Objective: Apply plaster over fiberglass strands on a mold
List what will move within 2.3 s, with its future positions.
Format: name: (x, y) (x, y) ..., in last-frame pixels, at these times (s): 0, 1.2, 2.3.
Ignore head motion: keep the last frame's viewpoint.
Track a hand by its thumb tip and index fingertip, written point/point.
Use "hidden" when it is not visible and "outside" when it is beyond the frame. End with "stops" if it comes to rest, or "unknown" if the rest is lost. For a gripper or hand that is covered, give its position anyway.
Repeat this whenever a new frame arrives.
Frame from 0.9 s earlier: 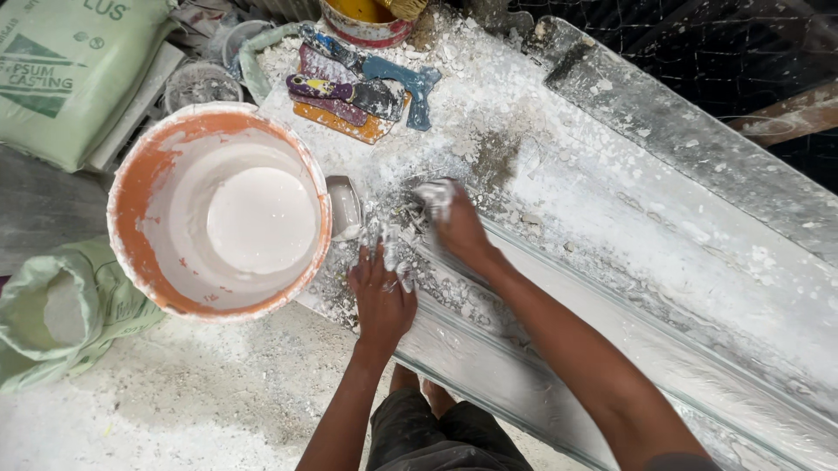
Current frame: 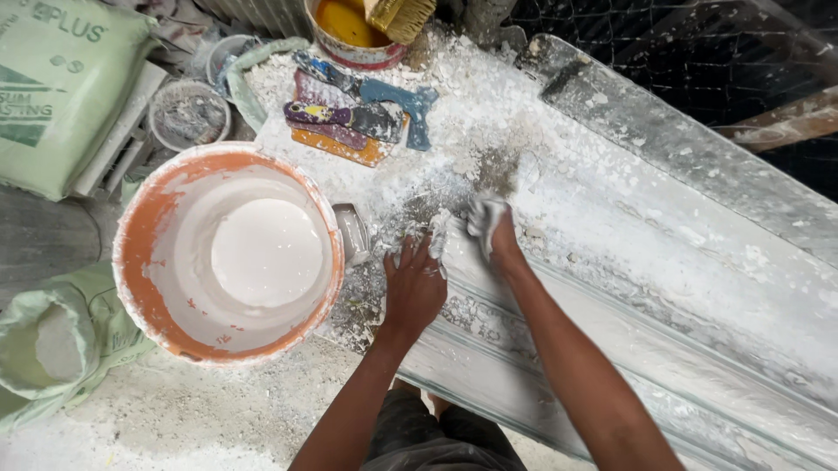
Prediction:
plaster-soaked fiberglass strands: (461, 225) (440, 244) (462, 251)
left hand: (435, 275)/(433, 267) (407, 263)/(404, 261) (434, 267)/(437, 259)
right hand: (478, 209)/(470, 206) (443, 271)/(450, 236) (487, 269)/(489, 261)

